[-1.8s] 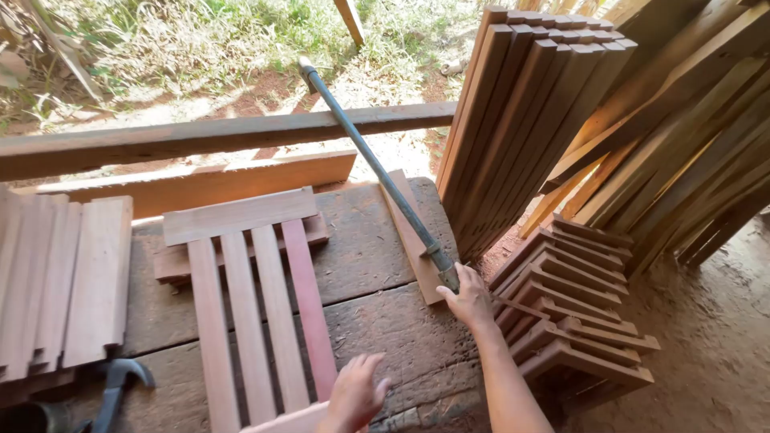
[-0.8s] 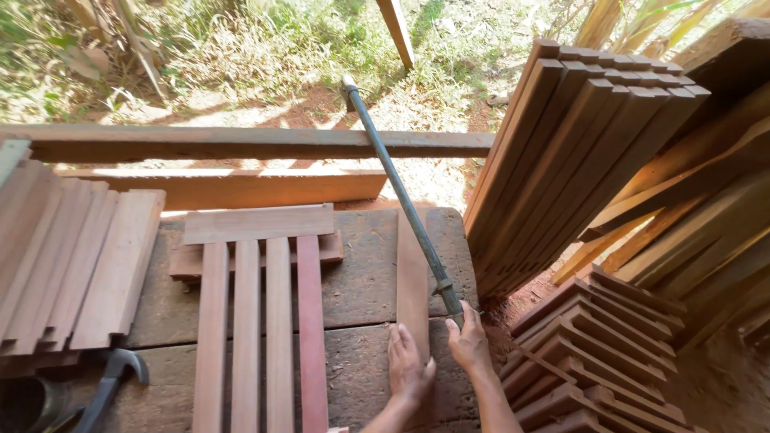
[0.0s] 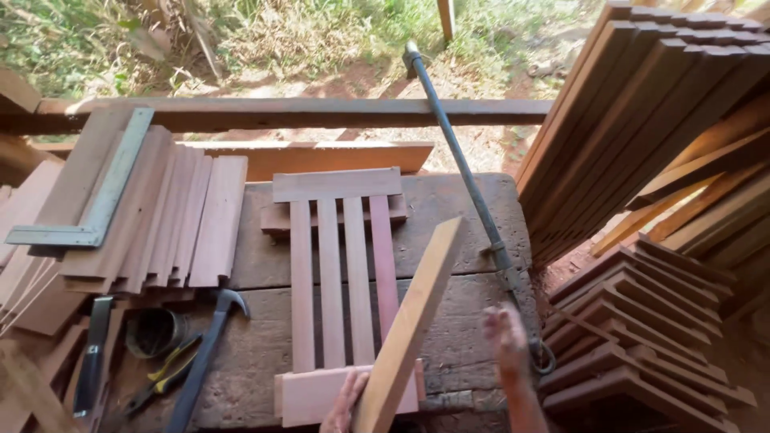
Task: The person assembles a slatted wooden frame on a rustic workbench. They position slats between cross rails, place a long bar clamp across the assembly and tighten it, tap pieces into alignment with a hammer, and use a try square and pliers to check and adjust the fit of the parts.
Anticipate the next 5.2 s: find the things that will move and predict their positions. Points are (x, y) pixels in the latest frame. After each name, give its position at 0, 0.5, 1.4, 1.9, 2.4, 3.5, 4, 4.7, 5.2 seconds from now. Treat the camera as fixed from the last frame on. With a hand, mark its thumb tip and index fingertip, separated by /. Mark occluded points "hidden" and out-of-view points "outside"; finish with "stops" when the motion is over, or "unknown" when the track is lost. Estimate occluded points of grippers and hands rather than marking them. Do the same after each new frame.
flat wooden support board: (409, 331) (493, 405) (493, 389) (466, 335) (466, 335) (447, 386) (362, 369) stops
slatted wooden frame: (343, 289) (343, 289) (343, 289) (346, 282) (351, 280) (352, 288) (348, 281) (353, 276) (352, 274)
left hand: (351, 412)/(357, 375) outside/(332, 391) (341, 425)/(345, 430) (321, 407)/(325, 407) (298, 404)/(298, 403) (291, 405)/(304, 402) (305, 401)/(313, 396) stops
right hand: (505, 311)/(505, 298) (475, 425)/(488, 398) outside/(515, 417) (430, 358)/(436, 333) (435, 352)/(432, 351) (454, 396)/(447, 338) (447, 366)/(434, 327) (453, 379)/(439, 339) (450, 373)/(438, 334)

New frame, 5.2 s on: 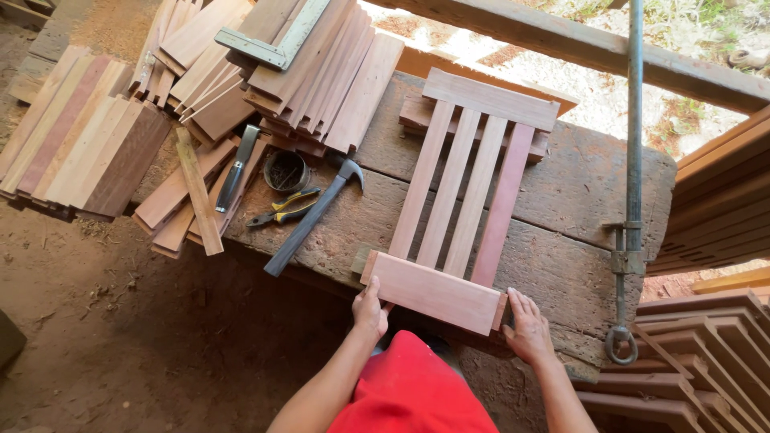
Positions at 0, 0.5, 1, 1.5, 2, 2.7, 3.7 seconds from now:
flat wooden support board: (427, 283) (429, 283) (427, 277) (421, 261) stops
left hand: (371, 280)/(378, 281) (370, 275)/(376, 278) (371, 273)/(375, 277) (361, 276)/(342, 272) (392, 267)/(380, 247) (411, 200)/(402, 197) (417, 190)/(413, 203)
right hand: (505, 328)/(512, 290) (502, 327)/(509, 288) (498, 318)/(506, 280) (519, 303)/(534, 278) (483, 290)/(503, 278) (526, 320)/(553, 326) (465, 289)/(447, 307)

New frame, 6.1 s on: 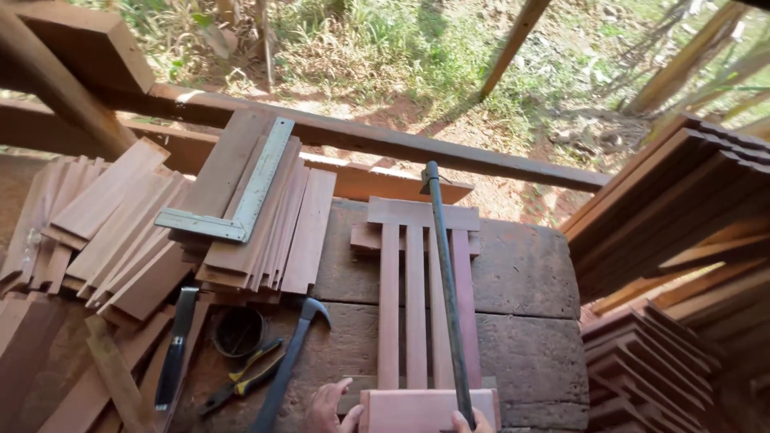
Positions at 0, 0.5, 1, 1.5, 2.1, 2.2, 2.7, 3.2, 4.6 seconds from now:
long metal bar clamp: (455, 331) (439, 337) (446, 357) (449, 351) (447, 352) (449, 354) (449, 359) (448, 354) (433, 349)
left hand: (358, 409)/(349, 381) (359, 423)/(349, 390) outside/(374, 422) outside/(382, 427) outside/(430, 425) outside/(435, 423) outside/(435, 421) outside outside/(430, 409)
right hand: (458, 416)/(462, 407) (438, 423)/(440, 420) (442, 432)/(444, 426) outside/(443, 429) outside/(442, 417) outside/(445, 416) outside/(449, 420) outside/(449, 415) outside

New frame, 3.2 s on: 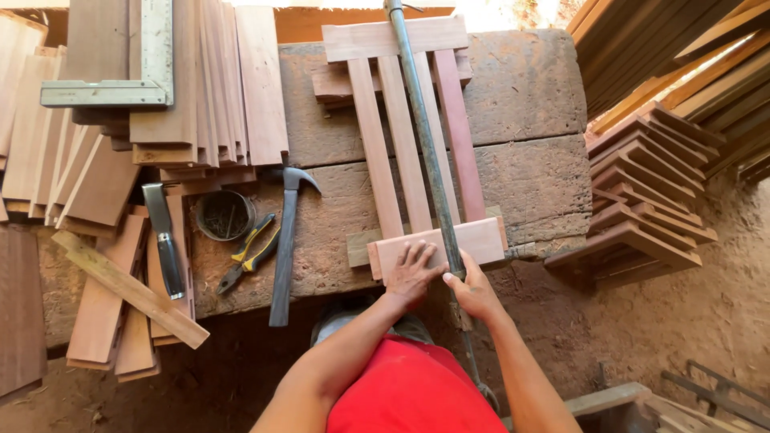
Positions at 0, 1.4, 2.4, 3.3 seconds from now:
long metal bar clamp: (439, 192) (414, 192) (415, 190) (425, 197)
left hand: (426, 278)/(444, 268) (428, 273)/(431, 248) (425, 280)/(434, 246) (425, 277)/(449, 256)
right hand: (442, 277)/(449, 249) (456, 354)/(460, 347) (443, 350)/(450, 344) (453, 350)/(453, 337)

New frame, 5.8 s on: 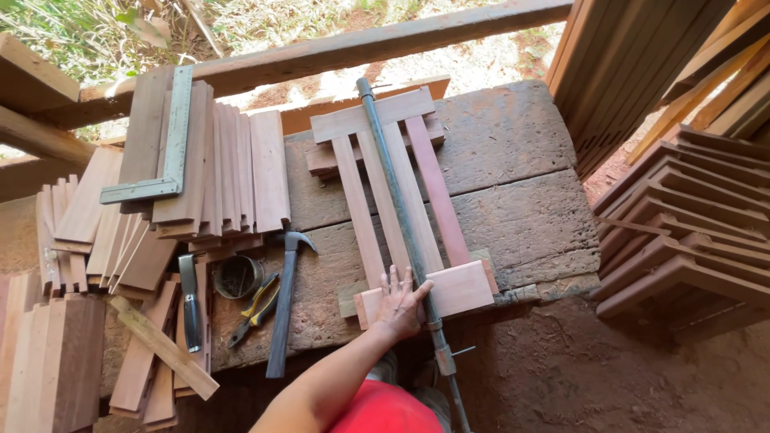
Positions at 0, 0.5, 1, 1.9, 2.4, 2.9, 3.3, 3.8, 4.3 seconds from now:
long metal bar clamp: hidden hidden (403, 255) (399, 248) (399, 250) (415, 244) (426, 240) (420, 248) (415, 248)
left hand: (419, 317)/(429, 284) (419, 317)/(430, 284) (425, 318)/(426, 288) (420, 317)/(426, 286) (427, 313)/(428, 286) (433, 292)/(425, 248) (417, 200)/(378, 173) stops

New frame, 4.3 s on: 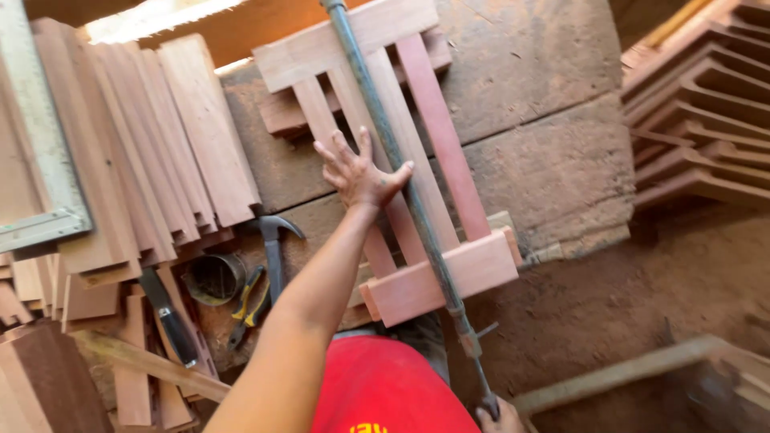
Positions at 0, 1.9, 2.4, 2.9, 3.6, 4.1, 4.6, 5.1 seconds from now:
long metal bar clamp: (407, 186) (413, 227) stops
claw hammer: (276, 271) (324, 275) (429, 279) (525, 283) (542, 356) (539, 362) (524, 351) (510, 314)
thin wooden stick: (154, 367) (154, 367) (154, 367) (117, 391) (325, 330) (357, 282) (377, 269) (371, 281)
left hand: (410, 164)/(361, 124) (331, 367)/(327, 343) (231, 334)/(228, 332) (181, 388)/(144, 397) (316, 376)/(298, 349) (327, 302)/(322, 276) (349, 287)/(329, 265) (336, 297)/(310, 308)
right hand: (478, 411)/(482, 394) (344, 350)/(345, 303) unknown

